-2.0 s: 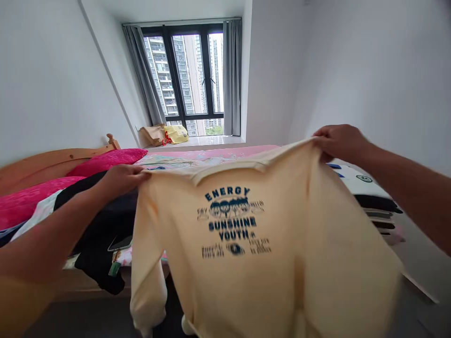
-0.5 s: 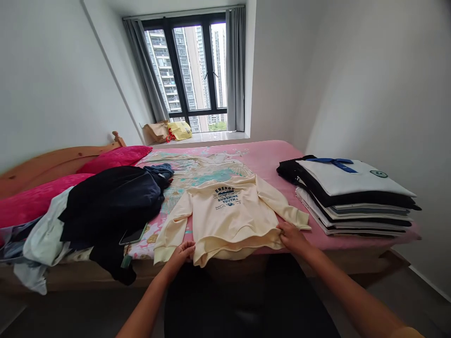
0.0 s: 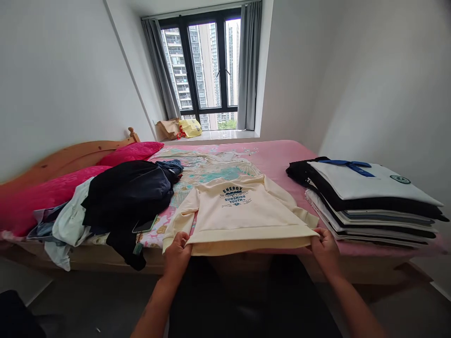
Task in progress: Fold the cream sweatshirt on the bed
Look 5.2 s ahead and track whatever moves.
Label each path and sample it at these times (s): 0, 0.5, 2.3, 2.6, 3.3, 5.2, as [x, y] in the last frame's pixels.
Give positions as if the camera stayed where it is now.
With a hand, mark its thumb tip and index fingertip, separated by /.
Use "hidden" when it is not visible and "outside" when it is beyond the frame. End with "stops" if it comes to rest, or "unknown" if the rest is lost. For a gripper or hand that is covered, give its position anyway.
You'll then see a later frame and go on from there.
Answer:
cream sweatshirt: [238, 214] [242, 220] [241, 227] [241, 227] [241, 236] hidden
left hand: [192, 242]/[190, 243] [202, 262]/[201, 255] [198, 262]/[199, 261] [198, 259]/[199, 260] [187, 273]/[184, 278] unknown
right hand: [310, 234]/[310, 232] [308, 254]/[305, 239] [306, 265]/[304, 267] [299, 252]/[299, 255] [310, 273]/[306, 279] unknown

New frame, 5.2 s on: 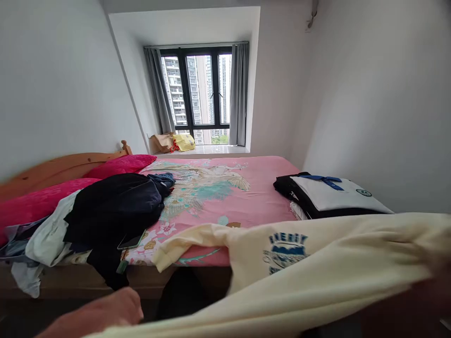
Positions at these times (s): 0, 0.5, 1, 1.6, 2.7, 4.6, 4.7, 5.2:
cream sweatshirt: hidden hidden [233, 205] [230, 211] [228, 222] [229, 223] stops

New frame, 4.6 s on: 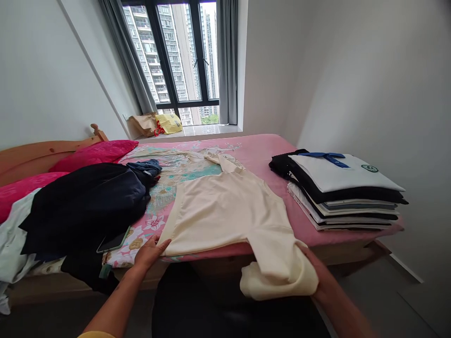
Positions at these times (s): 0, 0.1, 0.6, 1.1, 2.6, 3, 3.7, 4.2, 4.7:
left hand: [169, 239]/[163, 240] [169, 239]/[163, 240] [169, 239]/[163, 242] [168, 238]/[163, 241] [207, 232]/[207, 223] [198, 234]/[193, 225] [222, 220]/[222, 209] [202, 197]/[199, 193] [191, 187]/[192, 186]
right hand: [297, 246]/[281, 256] [304, 245]/[286, 258] [315, 284]/[320, 290] [258, 217]/[256, 210] [273, 218]/[274, 209] [273, 218]/[274, 209] [233, 216]/[229, 208] [240, 188]/[243, 183] [245, 178]/[249, 174]

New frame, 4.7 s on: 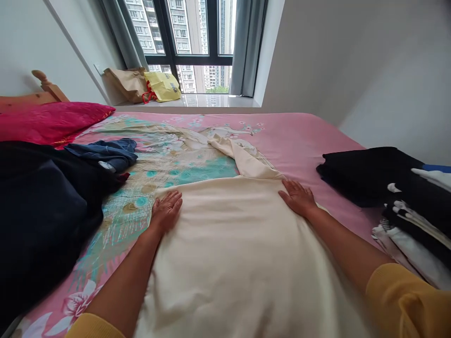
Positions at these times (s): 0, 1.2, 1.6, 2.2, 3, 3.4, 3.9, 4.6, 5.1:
cream sweatshirt: [236, 253] [227, 244] [223, 241] [237, 241] [247, 257] [250, 277] [255, 280] [269, 303] [278, 331]
left hand: [179, 201]/[182, 194] [164, 191]/[165, 185] [179, 189]/[183, 185] [188, 196]/[186, 184] [192, 188]/[190, 180] [229, 275]/[225, 240] outside/[152, 291] outside outside
right hand: [279, 191]/[282, 181] [269, 174]/[273, 174] [239, 189]/[242, 182] [283, 188]/[287, 178] [323, 226]/[316, 210] [323, 228]/[318, 214] [317, 230]/[313, 218] outside unknown

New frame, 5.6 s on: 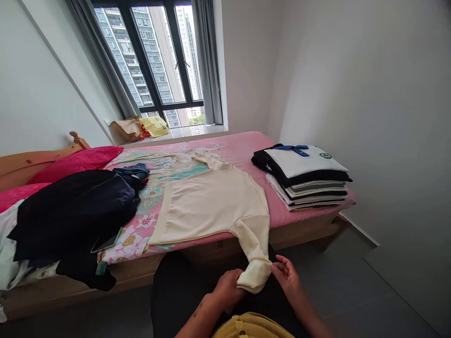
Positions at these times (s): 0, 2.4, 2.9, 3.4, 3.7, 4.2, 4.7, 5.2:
cream sweatshirt: [215, 205] [211, 192] [210, 191] [209, 194] [210, 199] [213, 202] [209, 200] [209, 200]
right hand: [274, 266]/[277, 258] [261, 193]/[262, 188] [258, 198]/[260, 198] [258, 201]/[259, 202] [262, 207]/[264, 210] [269, 210]/[273, 211] [228, 227]/[225, 216] [230, 218]/[228, 209]

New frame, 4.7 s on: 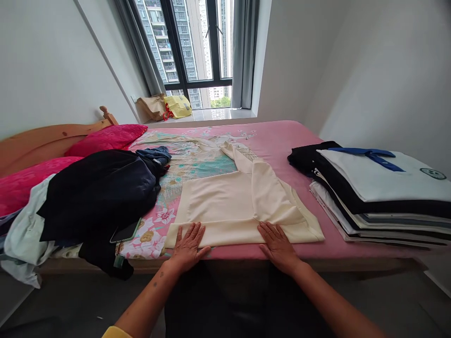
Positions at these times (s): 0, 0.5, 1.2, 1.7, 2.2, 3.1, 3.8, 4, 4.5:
cream sweatshirt: [241, 207] [241, 207] [238, 205] [242, 205] [242, 205] [242, 205] [261, 182] [272, 179] [239, 206]
left hand: [208, 246]/[206, 227] [220, 237]/[220, 222] [262, 233]/[270, 222] [264, 244]/[268, 228] [202, 231]/[202, 218] unknown
right hand: [260, 243]/[256, 228] [265, 235]/[262, 220] [315, 227]/[313, 227] [297, 240]/[293, 228] [314, 250]/[311, 234] [268, 228]/[256, 214] [269, 223]/[258, 211] [267, 226]/[257, 211] [264, 232]/[261, 219]

